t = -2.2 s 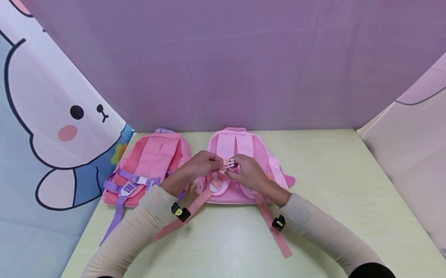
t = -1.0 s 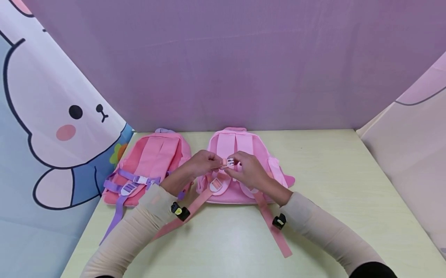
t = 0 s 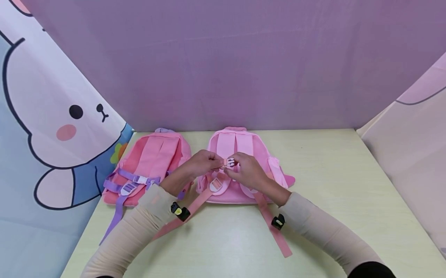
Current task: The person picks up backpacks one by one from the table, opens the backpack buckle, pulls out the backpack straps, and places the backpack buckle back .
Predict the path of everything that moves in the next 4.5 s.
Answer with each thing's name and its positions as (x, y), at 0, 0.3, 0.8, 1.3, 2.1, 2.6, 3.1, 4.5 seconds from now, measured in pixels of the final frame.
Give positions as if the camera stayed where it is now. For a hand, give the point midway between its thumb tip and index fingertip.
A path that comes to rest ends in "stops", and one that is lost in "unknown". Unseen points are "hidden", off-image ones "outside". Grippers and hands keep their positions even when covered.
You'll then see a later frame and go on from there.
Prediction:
left hand: (221, 163) (222, 163) (223, 164) (224, 165) (227, 168) (226, 170) (224, 169) (222, 182)
right hand: (225, 168) (225, 169) (225, 169) (225, 171) (226, 169) (229, 168) (231, 171) (239, 188)

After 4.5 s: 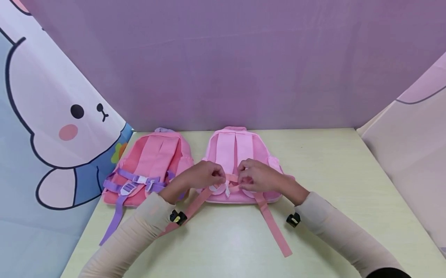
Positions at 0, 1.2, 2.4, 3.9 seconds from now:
light pink backpack with peach straps: (238, 166) (238, 166) (239, 167) (260, 169)
left hand: (222, 182) (210, 158) (206, 164) (226, 164)
right hand: (239, 187) (247, 166) (273, 160) (293, 162)

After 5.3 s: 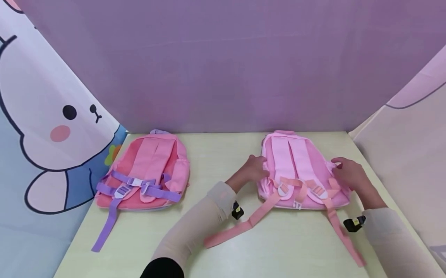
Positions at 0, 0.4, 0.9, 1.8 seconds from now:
light pink backpack with peach straps: (298, 171) (310, 172) (320, 173) (323, 174)
left hand: (267, 168) (277, 169) (288, 170) unknown
right hand: (332, 166) (342, 166) (353, 167) unknown

